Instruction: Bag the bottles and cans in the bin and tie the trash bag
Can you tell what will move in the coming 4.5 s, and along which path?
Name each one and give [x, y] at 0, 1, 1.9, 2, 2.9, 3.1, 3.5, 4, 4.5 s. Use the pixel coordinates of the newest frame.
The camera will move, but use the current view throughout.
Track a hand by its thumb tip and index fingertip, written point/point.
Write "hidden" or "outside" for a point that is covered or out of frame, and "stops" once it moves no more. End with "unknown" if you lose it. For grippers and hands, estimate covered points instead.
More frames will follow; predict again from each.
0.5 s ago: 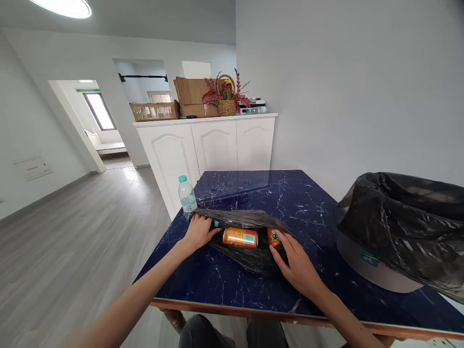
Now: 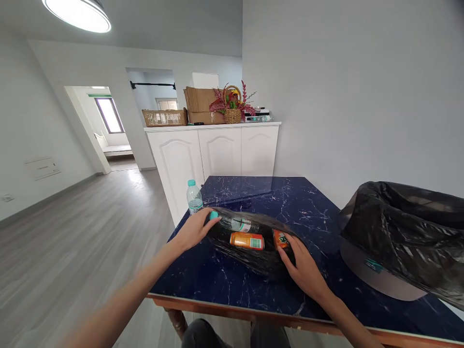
clear water bottle with teal cap: [238, 223] [176, 215] [183, 213] stops
orange soda can: [247, 241] [247, 241] [247, 241] [247, 241] [249, 257] [244, 239] [171, 228] [169, 236] [173, 234]
left hand: [220, 218]/[217, 218] [167, 186]/[168, 185] [181, 193]/[172, 185] [178, 192]/[168, 185] [249, 272]/[246, 245] [243, 256]/[236, 223] [174, 230]/[162, 219] [179, 235]/[163, 220] [178, 231]/[155, 215]
right hand: [281, 250]/[281, 234] [282, 251]/[283, 238] [278, 252]/[280, 237] [278, 253]/[280, 237] [272, 263]/[276, 236] stops

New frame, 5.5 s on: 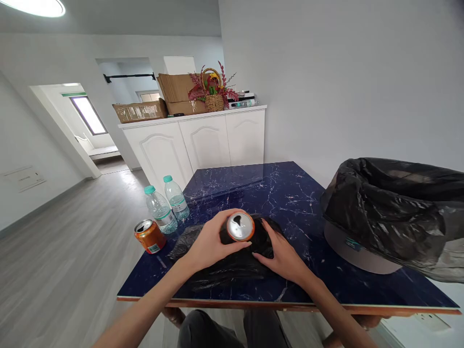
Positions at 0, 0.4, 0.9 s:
orange soda can: [241, 227] [126, 255] [131, 264]
left hand: [248, 242]/[245, 213] [135, 256]/[125, 246] [142, 259]/[131, 260]

